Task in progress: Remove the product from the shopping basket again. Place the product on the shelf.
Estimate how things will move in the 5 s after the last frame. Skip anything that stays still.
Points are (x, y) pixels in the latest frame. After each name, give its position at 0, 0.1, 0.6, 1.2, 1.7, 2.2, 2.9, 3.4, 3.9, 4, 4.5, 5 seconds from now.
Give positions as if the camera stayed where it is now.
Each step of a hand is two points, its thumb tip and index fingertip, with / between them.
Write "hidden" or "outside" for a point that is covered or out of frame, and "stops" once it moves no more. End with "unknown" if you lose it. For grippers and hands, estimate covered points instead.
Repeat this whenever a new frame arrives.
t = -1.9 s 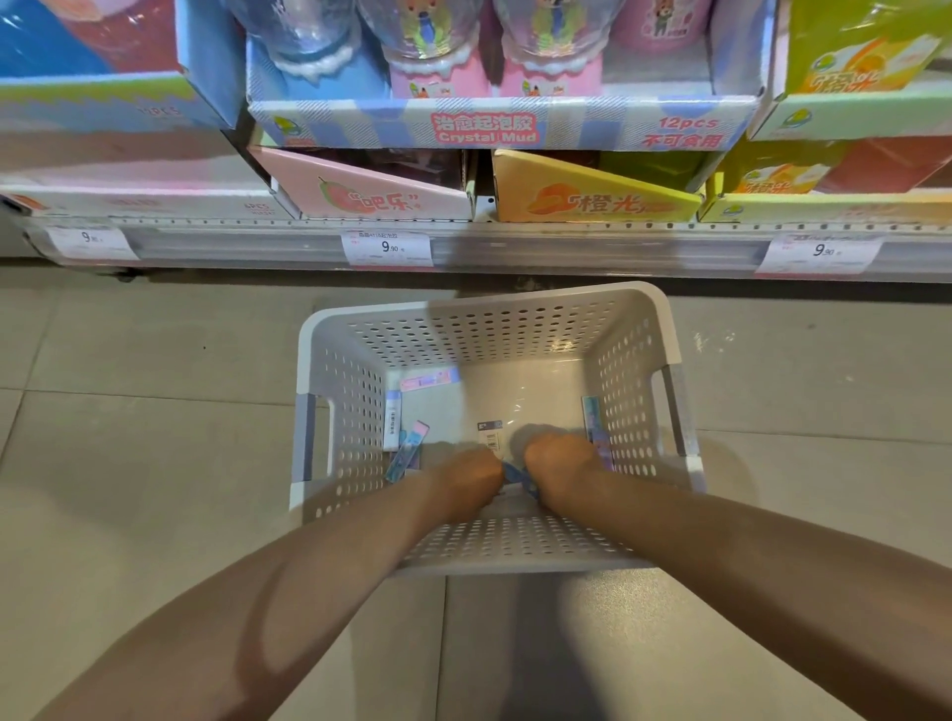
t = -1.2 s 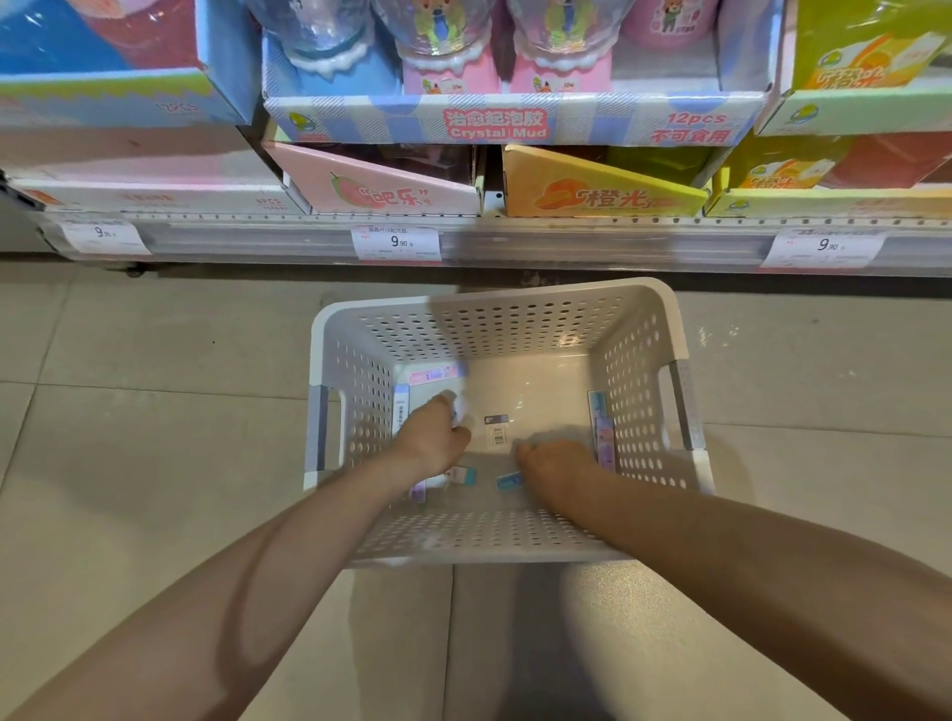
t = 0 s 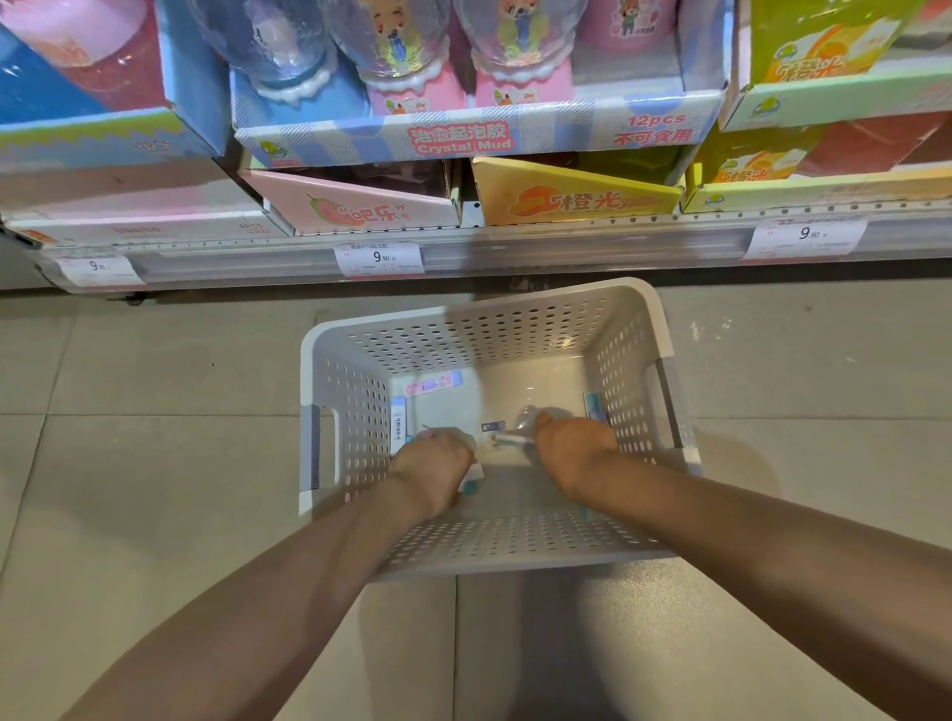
slim blue and pink lead refill box: (513, 439) (524, 433) (519, 437) (501, 398) outside hidden hidden hidden hidden hidden hidden hidden
left hand: (431, 470)/(449, 442) (434, 472)/(447, 444) (454, 475)/(465, 453) (451, 434)/(456, 433) (184, 203)/(82, 254) unknown
right hand: (562, 437)/(553, 414) (567, 435)/(561, 411) (546, 447)/(542, 437) (538, 406)/(537, 396) unknown

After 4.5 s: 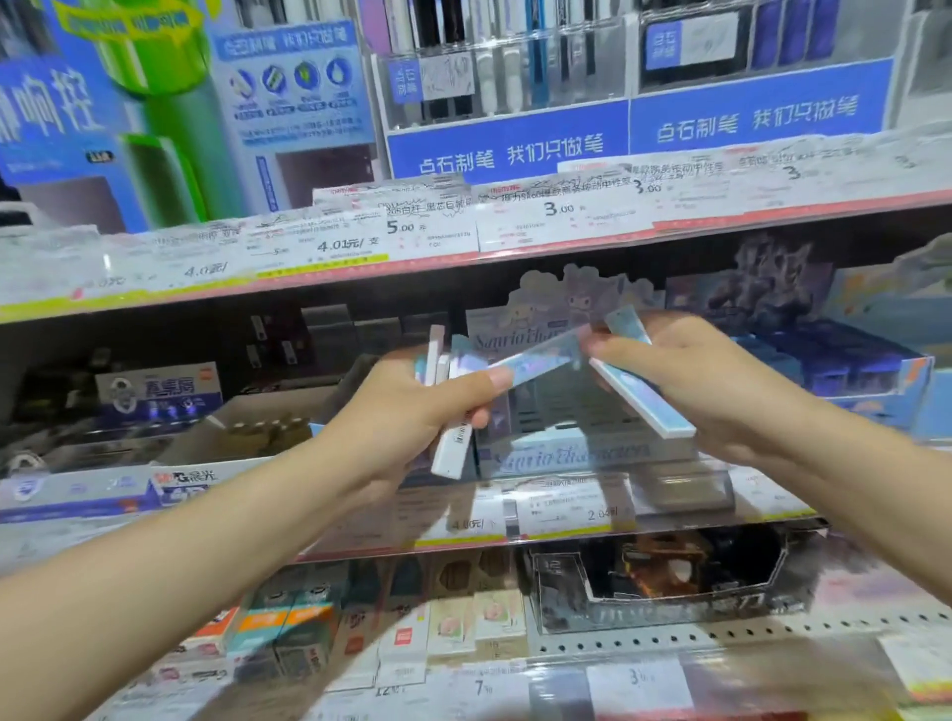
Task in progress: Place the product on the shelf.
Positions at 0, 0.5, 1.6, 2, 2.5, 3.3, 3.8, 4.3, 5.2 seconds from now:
slim blue and pink lead refill box: (535, 360) (547, 365) (527, 394) (525, 390) hidden hidden hidden hidden hidden
slim blue and pink lead refill box: (646, 400) (630, 381) (591, 399) (588, 396) (547, 399) (531, 370) (528, 395) (530, 395) hidden
slim blue and pink lead refill box: (626, 329) (587, 308) (540, 348) (556, 334) (585, 306) (576, 349) (570, 367) (583, 355) (550, 353)
slim pink lead refill box: (454, 443) (418, 469) (419, 469) (425, 465) (482, 459) (420, 460) (410, 463) (431, 437) (456, 452)
slim pink lead refill box: (434, 357) (461, 391) (455, 383) (457, 380) (488, 364) (453, 380) (449, 382) (448, 347) (468, 361)
left hand: (511, 371)/(497, 396) (478, 427)/(515, 359) (477, 432)/(475, 417) (485, 433)/(477, 436) (554, 398)/(528, 436) (478, 414)/(470, 409) (474, 421)/(440, 445) (498, 375)/(468, 413) (524, 389)/(500, 416)
right hand: (579, 341)/(594, 390) (550, 320)/(580, 328) (515, 370)/(551, 369) (522, 356)/(522, 332) (526, 319)/(535, 325) (526, 365)/(528, 333) (523, 381)/(519, 372) (538, 408)/(536, 368) (541, 340)/(552, 311)

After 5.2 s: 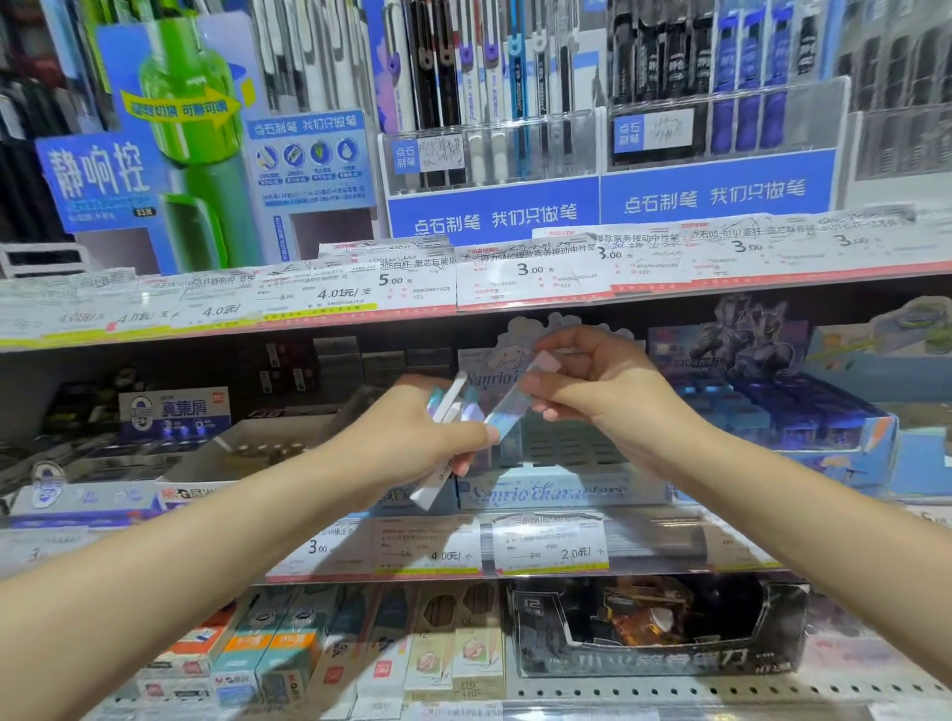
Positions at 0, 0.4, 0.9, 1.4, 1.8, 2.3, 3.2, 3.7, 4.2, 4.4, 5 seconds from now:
slim blue and pink lead refill box: (521, 395) (513, 425) (510, 439) stops
slim pink lead refill box: (433, 483) (407, 489) (399, 489) (410, 478) (442, 476) (470, 461) (497, 439) (555, 381) (537, 401) (534, 416) (536, 420)
slim purple and teal lead refill box: hidden hidden hidden hidden hidden hidden (471, 393) hidden hidden hidden (413, 499)
slim pink lead refill box: (449, 398) (438, 412) (437, 410) (429, 395) (430, 393) (444, 390) (451, 390) (458, 440) (454, 430) stops
slim purple and teal lead refill box: hidden hidden hidden hidden hidden hidden (436, 402) (444, 437) (440, 427) stops
left hand: (501, 427)/(475, 452) (460, 445)/(445, 453) (456, 449)/(438, 472) (480, 424)/(444, 454) (503, 400)/(506, 435) (502, 380)/(508, 435) (517, 397)/(508, 422) (476, 464)/(512, 421) (471, 460)/(516, 416) (467, 456)/(513, 405) (470, 461)/(514, 415)
right hand: (520, 382)/(531, 356) (513, 404)/(496, 384) (511, 431)/(486, 420) (532, 418)/(485, 389) (486, 414)/(478, 361) (440, 514)/(453, 389) (502, 411)/(497, 377) (554, 364)/(536, 343) (537, 384)/(520, 372) (538, 397)/(516, 387) (578, 405)/(515, 382)

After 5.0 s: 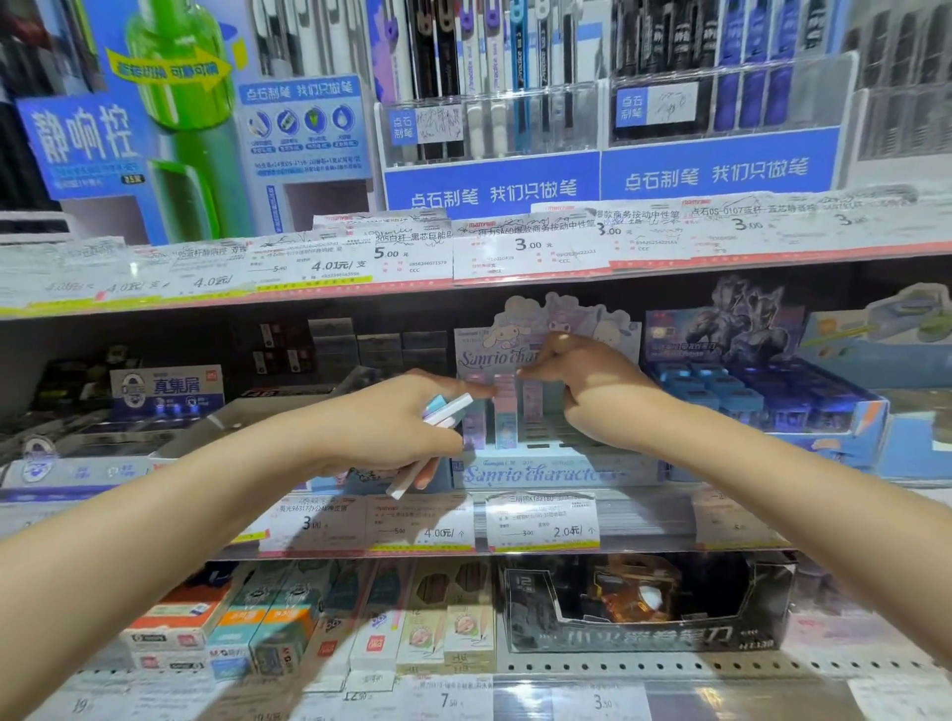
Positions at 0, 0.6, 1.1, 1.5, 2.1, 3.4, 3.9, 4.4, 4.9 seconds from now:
slim purple and teal lead refill box: (408, 476) (462, 476) (496, 400) (518, 383) (535, 388) (535, 402) (533, 406) (541, 415) (541, 415)
slim pink lead refill box: (449, 410) (465, 395) (451, 368) (459, 369) (467, 416) (462, 399) (462, 398) (471, 380) (500, 369)
slim pink lead refill box: hidden hidden hidden (463, 383) (457, 434) (451, 416) (451, 413) (468, 400) (457, 412)
slim purple and teal lead refill box: (434, 406) (448, 395) (431, 375) (442, 371) (451, 413) (448, 390) (447, 389) (455, 375) (445, 408)
left hand: (465, 439)/(509, 395) (530, 446)/(520, 432) (504, 401)/(512, 421) (509, 390)/(489, 421) (449, 427)/(492, 416) (447, 411)/(516, 401) (445, 408)/(522, 396) (477, 414)/(460, 422) (479, 452)/(489, 451)
right hand: (573, 386)/(510, 363) (471, 397)/(464, 413) (519, 357)/(507, 353) (524, 364)/(519, 333) (533, 365)/(518, 354) (539, 368)/(520, 364) (532, 382)/(513, 374) (495, 345)/(488, 357) (536, 339)/(544, 349)

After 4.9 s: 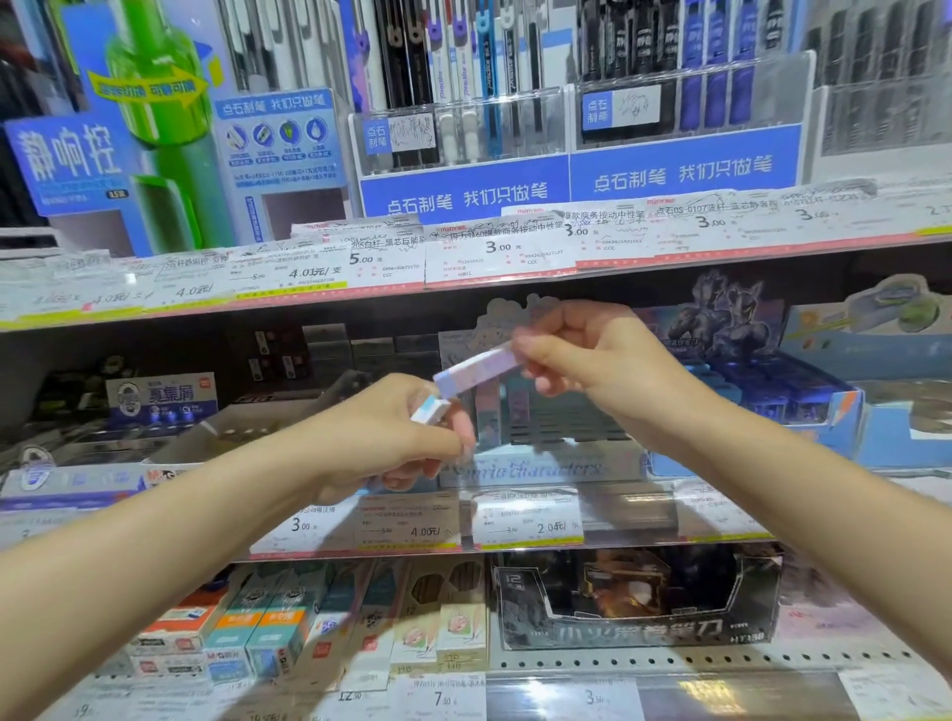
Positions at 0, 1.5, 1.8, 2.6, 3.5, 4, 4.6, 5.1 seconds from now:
slim pink lead refill box: (478, 369) (518, 393) (519, 411) hidden hidden (515, 411) hidden hidden
slim pink lead refill box: (437, 412) (427, 422) (424, 417) (428, 465) (504, 396) (534, 369) (515, 395) (520, 408)
slim purple and teal lead refill box: (425, 409) (425, 414) (423, 409) hidden (423, 386) (434, 424) (428, 411) (433, 398)
left hand: (461, 451)/(469, 449) (427, 411)/(494, 374) (424, 405)/(491, 376) (470, 473)/(479, 456) (469, 398)/(475, 417) (417, 411)/(491, 362) (414, 402)/(492, 370) (422, 385)/(493, 377)
right hand: (513, 339)/(519, 348) (516, 382)/(496, 354) (522, 389)/(498, 384) (452, 404)/(445, 402) (513, 402)/(470, 349) (532, 361)/(497, 318) (509, 398)/(497, 356) (514, 376)/(507, 387)

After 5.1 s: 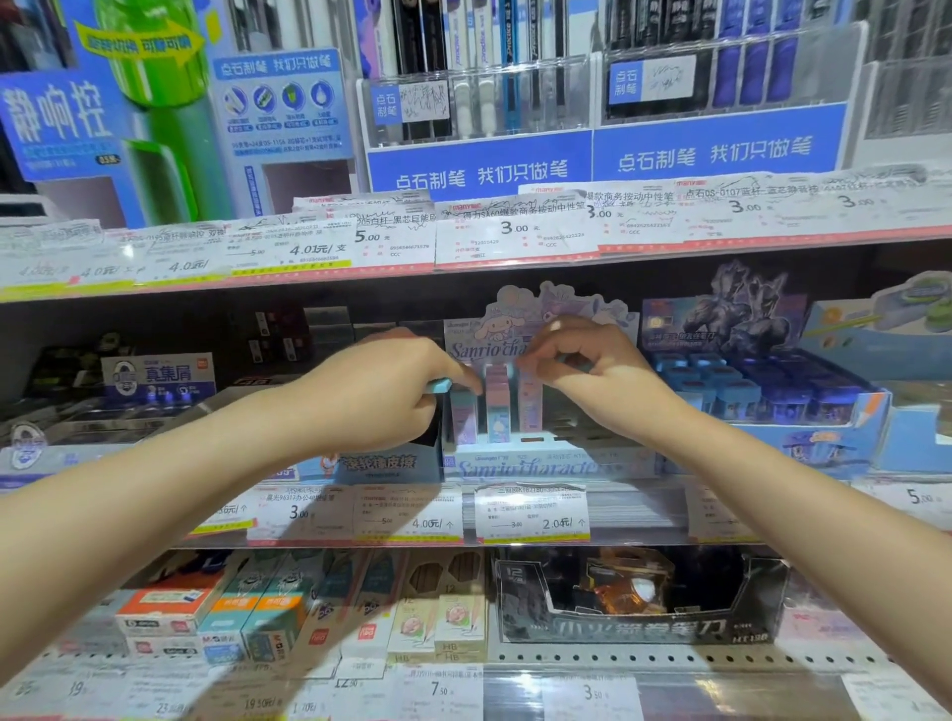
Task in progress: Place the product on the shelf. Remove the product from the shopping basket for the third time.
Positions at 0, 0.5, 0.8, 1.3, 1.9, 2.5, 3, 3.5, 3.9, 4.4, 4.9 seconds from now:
slim purple and teal lead refill box: (439, 387) (444, 355) (462, 376) (536, 379) (532, 400) (530, 407) (528, 407) (528, 407) hidden hidden hidden
left hand: (428, 373)/(502, 367) (447, 379)/(497, 352) (463, 450)/(493, 441) (447, 446)/(478, 394) (427, 454)/(507, 384) (424, 448)/(513, 381) (476, 435)/(513, 380) (538, 651)/(515, 655) outside outside outside
right hand: (524, 366)/(516, 377) (541, 330)/(517, 328) (460, 385)/(455, 368) (540, 343)/(529, 326) (530, 368)/(520, 359) (528, 393)/(519, 391) (577, 394)/(533, 349) (626, 624)/(640, 657) outside outside outside

